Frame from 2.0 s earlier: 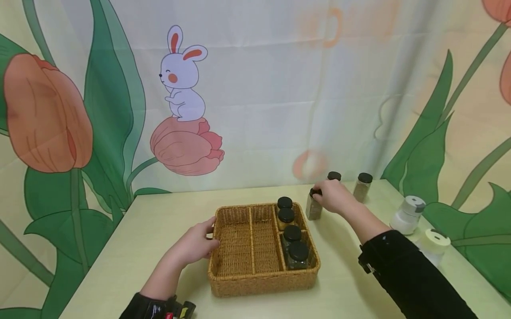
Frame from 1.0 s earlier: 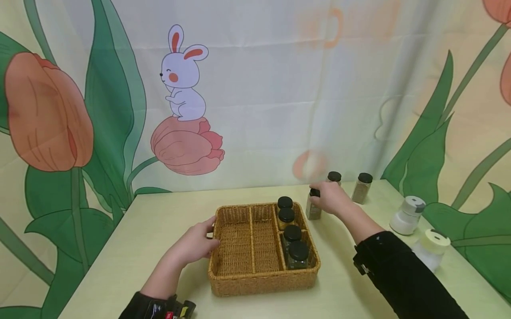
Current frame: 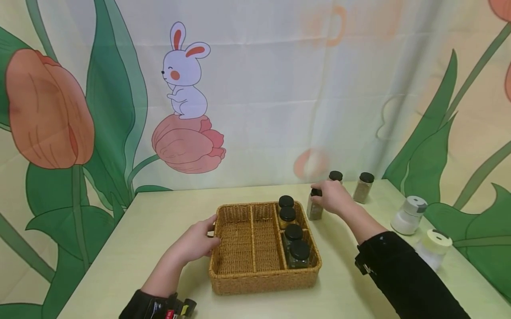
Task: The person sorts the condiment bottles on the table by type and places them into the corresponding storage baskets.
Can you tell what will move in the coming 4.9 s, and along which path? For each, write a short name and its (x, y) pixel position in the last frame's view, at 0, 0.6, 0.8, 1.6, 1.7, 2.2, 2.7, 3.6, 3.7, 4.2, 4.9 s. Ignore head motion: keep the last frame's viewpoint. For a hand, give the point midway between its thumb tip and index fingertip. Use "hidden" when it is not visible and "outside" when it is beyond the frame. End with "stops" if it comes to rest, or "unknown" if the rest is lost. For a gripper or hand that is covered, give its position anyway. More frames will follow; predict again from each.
tall spice bottle with black cap: (315, 205) (317, 203) (318, 201) (316, 191) (315, 189) (309, 180) (305, 175) (294, 175) (290, 176) (274, 180) (266, 187)
right hand: (309, 190) (310, 188) (310, 187) (308, 178) (308, 176) (302, 169) (298, 162) (286, 162) (283, 163) (266, 167) (258, 175)

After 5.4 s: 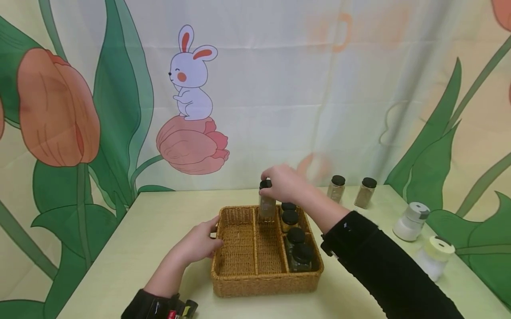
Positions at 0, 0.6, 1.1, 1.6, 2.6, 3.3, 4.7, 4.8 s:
tall spice bottle with black cap: (267, 200) (266, 210) (266, 216) stops
right hand: (259, 186) (258, 197) (260, 206) (260, 208) (255, 196) (272, 169) (323, 174) (324, 175)

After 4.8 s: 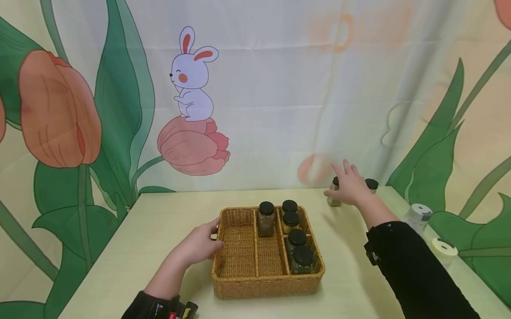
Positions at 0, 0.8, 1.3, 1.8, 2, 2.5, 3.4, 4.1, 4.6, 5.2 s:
tall spice bottle with black cap: (335, 192) (333, 192) (336, 196) (338, 201) (339, 202) (338, 202) (339, 205) (339, 206) (338, 207) (332, 205)
right hand: (325, 176) (328, 187) (333, 185) (332, 188) (332, 189) (330, 188) (331, 192) (332, 193) (329, 194) (324, 191)

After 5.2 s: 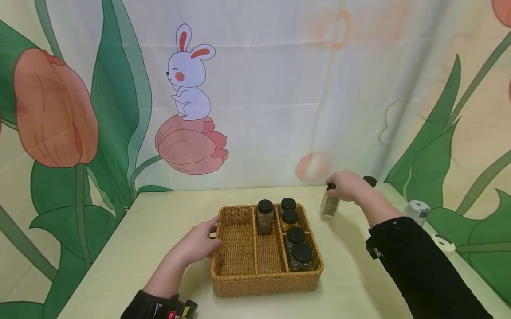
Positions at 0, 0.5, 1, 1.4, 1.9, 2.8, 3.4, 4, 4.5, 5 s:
tall spice bottle with black cap: (330, 202) (329, 196) (327, 192) (326, 188) (324, 186) (314, 183) (303, 183) (287, 188) (275, 195) (268, 200)
right hand: (323, 189) (322, 185) (321, 179) (319, 176) (316, 174) (308, 171) (297, 172) (279, 176) (267, 184) (260, 188)

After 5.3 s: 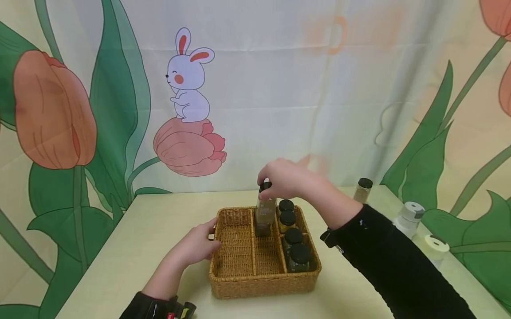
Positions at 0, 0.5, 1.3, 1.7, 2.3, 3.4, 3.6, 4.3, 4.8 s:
tall spice bottle with black cap: (266, 206) (265, 212) (265, 222) (265, 227) (264, 231) stops
right hand: (258, 193) (257, 200) (257, 212) (257, 217) (256, 220) (255, 220) (255, 220) (253, 208) (261, 188)

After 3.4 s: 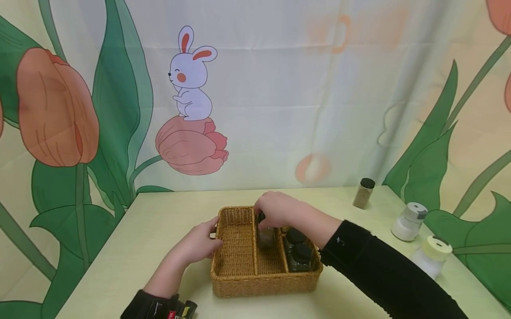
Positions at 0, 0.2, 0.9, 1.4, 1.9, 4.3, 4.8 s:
right hand: (257, 219) (257, 219) (255, 208) (263, 188) (284, 174) (355, 189) (350, 185)

